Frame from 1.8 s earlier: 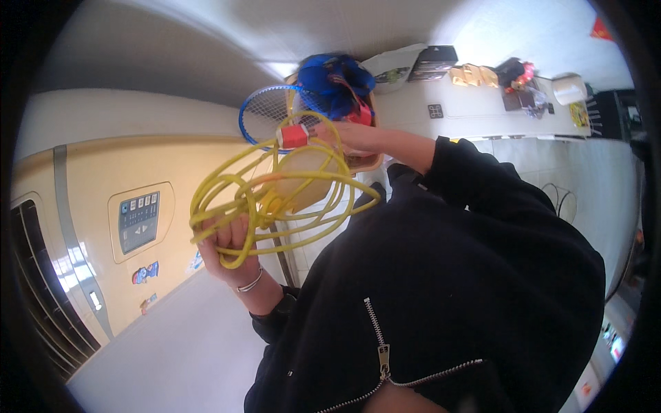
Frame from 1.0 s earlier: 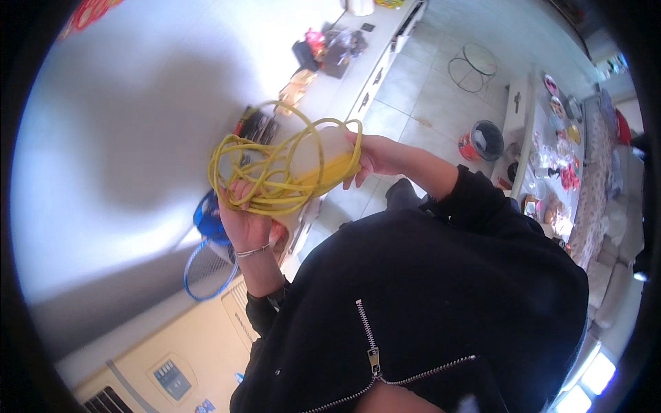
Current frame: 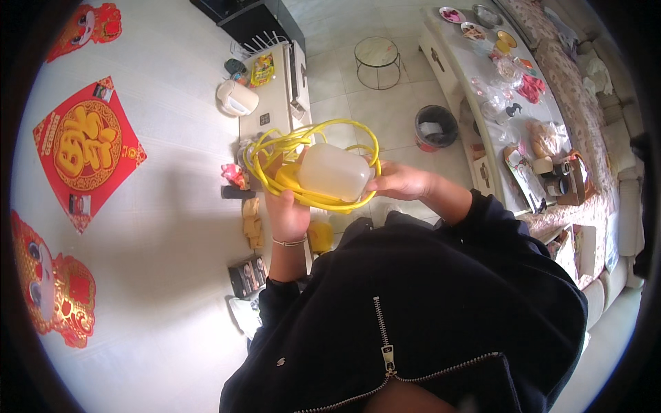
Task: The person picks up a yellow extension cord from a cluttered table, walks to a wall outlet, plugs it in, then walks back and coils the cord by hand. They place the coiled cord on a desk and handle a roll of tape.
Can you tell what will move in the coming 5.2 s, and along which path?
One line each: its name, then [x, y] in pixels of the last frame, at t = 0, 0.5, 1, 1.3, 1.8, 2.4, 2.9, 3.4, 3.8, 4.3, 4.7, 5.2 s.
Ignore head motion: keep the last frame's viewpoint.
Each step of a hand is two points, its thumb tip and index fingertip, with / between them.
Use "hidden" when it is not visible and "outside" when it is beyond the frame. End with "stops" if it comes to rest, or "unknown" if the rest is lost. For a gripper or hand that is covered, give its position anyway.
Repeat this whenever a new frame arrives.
yellow extension cord with socket block and red plug: [302, 188] [305, 175] [304, 172] [312, 172] [331, 191] [327, 215] [326, 201] [320, 187] [333, 197] [346, 204] stops
translucent plastic socket cover: [335, 171] [336, 163] [335, 165] [344, 162] [354, 166] [357, 160] [350, 158] [358, 173] [373, 181] [381, 182] stops
left hand: [287, 192]/[269, 149] [307, 180]/[277, 141] [314, 180]/[272, 134] [328, 185]/[289, 131] [336, 197]/[310, 138] [313, 193]/[353, 191] [306, 181]/[334, 159] [332, 193]/[325, 154] [348, 209]/[345, 173] [358, 212]/[357, 177] [360, 213]/[364, 184] [351, 211]/[366, 184]
right hand: [366, 184]/[343, 168] [364, 182]/[348, 161] [368, 172]/[362, 157] [350, 188]/[349, 128] [364, 183]/[340, 137] [357, 130]/[349, 137] [362, 171]/[339, 138] [370, 213]/[360, 137] [373, 207]/[376, 155] [367, 190]/[387, 160] [365, 194]/[386, 163] [378, 194]/[377, 161]

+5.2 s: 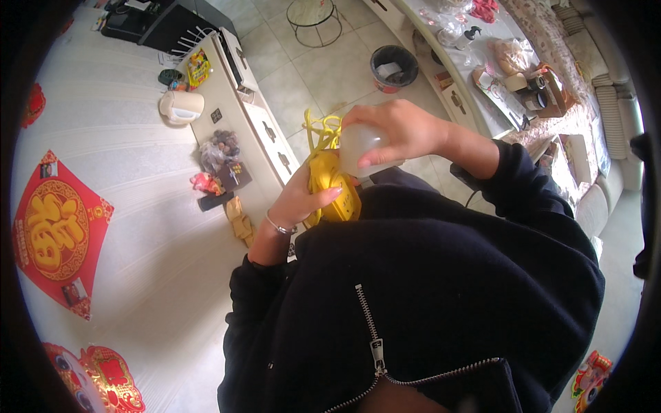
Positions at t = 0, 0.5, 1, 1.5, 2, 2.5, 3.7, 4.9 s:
yellow extension cord with socket block and red plug: [334, 186] [294, 168] [246, 151] [262, 87] [293, 21] outside [219, 13] outside
translucent plastic socket cover: [362, 150] [381, 98] [385, 102] [405, 78] [400, 40] hidden hidden hidden
left hand: [338, 190]/[344, 153] [284, 179]/[290, 127] [223, 166]/[237, 108] [240, 98]/[252, 58] [281, 24]/[281, 7] outside outside outside
right hand: [364, 164]/[349, 125] [392, 85]/[371, 91] [399, 90]/[387, 96] [415, 67]/[409, 75] [398, 47]/[394, 59] outside/[329, 10] [270, 7]/[263, 13] outside

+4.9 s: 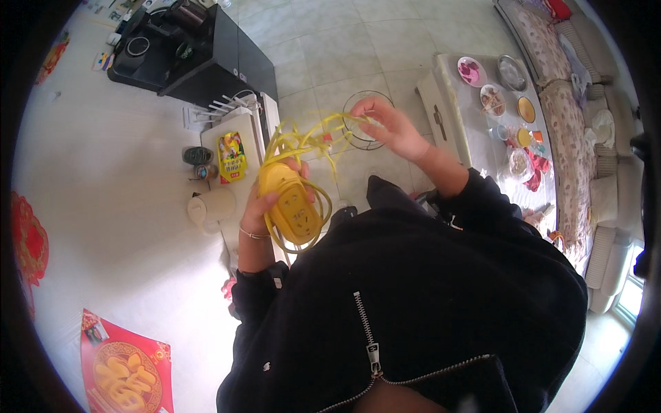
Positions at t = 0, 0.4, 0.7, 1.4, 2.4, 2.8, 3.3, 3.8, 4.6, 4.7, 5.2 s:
yellow extension cord with socket block and red plug: [289, 203] [266, 212] [269, 208] [259, 191] [292, 193] [293, 212] [247, 219] [242, 223] [291, 177] [292, 172] [322, 163]
left hand: [272, 195]/[296, 164] [238, 212]/[269, 168] [229, 208]/[262, 159] [226, 184]/[249, 145] [259, 169]/[302, 157] [275, 180]/[320, 190] [252, 199]/[271, 189] [245, 203]/[264, 197] [288, 187]/[272, 156] [293, 182]/[269, 147] [259, 168]/[266, 178]
right hand: [365, 128]/[357, 114] [325, 153]/[319, 143] [312, 184]/[306, 168] [349, 151]/[336, 148] [421, 50]/[399, 64] [364, 35]/[339, 45] outside outside [287, 174]/[271, 149] [297, 177]/[282, 149] [306, 157]/[303, 153]

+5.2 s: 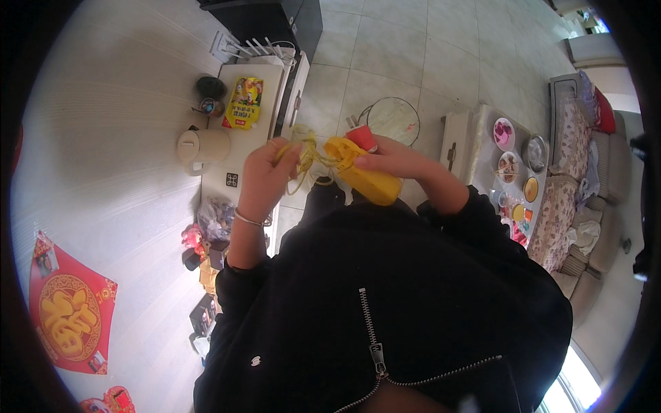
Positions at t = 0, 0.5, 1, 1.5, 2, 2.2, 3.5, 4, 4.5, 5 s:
yellow extension cord with socket block and red plug: [364, 172] [415, 166] [396, 177] [384, 170] [320, 185] [290, 206] [209, 171] [235, 155] [241, 142] [236, 136]
left hand: [296, 147]/[297, 159] [254, 152]/[257, 164] [348, 148]/[373, 174] [332, 129]/[358, 126] [275, 138]/[290, 135] [255, 151]/[272, 151] [186, 159]/[193, 150] [201, 141]/[206, 127] [211, 139]/[219, 120] [212, 143]/[222, 121]
right hand: [355, 162]/[342, 149] [418, 136]/[381, 150] [397, 151]/[373, 162] [379, 168]/[371, 145] [358, 128]/[336, 130] [379, 89]/[338, 95] [241, 24]/[243, 26] [237, 52]/[241, 48] stops

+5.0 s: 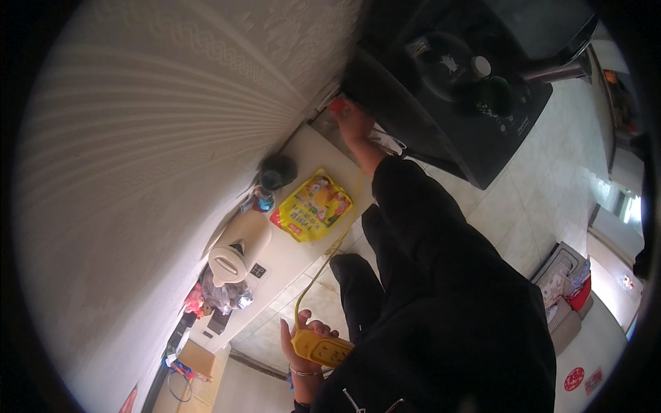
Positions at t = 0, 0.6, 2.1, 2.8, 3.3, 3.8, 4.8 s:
yellow extension cord with socket block and red plug: [322, 349] [323, 345] [303, 329] [340, 341] [350, 344] [348, 350] outside
left hand: [281, 321]/[305, 316] [282, 318]/[311, 312] [262, 317]/[287, 304] [290, 327]/[323, 314] [300, 331]/[333, 317] [300, 331]/[335, 317] unknown
right hand: [332, 111]/[342, 101] [330, 108]/[339, 97] [315, 328]/[313, 325] [340, 102]/[350, 83] [334, 99]/[341, 86] [352, 133]/[352, 109] [405, 348]/[394, 335]

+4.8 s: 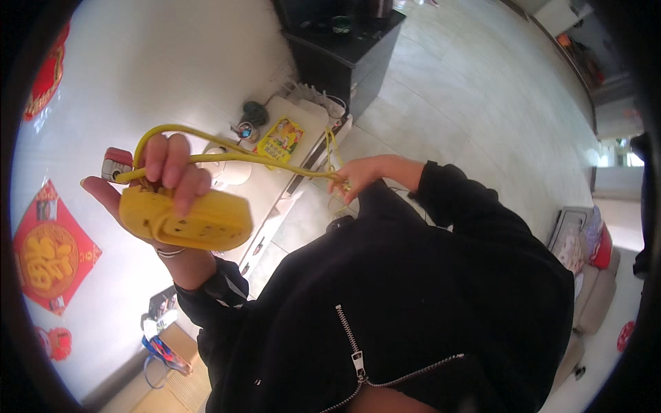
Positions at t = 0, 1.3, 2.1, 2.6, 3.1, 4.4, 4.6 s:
yellow extension cord with socket block and red plug: [187, 217] [519, 47] [553, 73] [566, 76] [574, 80] [592, 86] [592, 88]
left hand: [82, 183]/[149, 175] [537, 35]/[534, 50] [568, 84]/[565, 95] [581, 79]/[579, 92] [592, 85]/[587, 92] [598, 93]/[596, 96] [600, 95]/[598, 101]
right hand: [343, 198]/[332, 192] [544, 130]/[540, 132] [583, 136]/[588, 136] [576, 108]/[567, 114] [577, 113]/[576, 115] [593, 115]/[595, 116] [593, 106]/[592, 105]

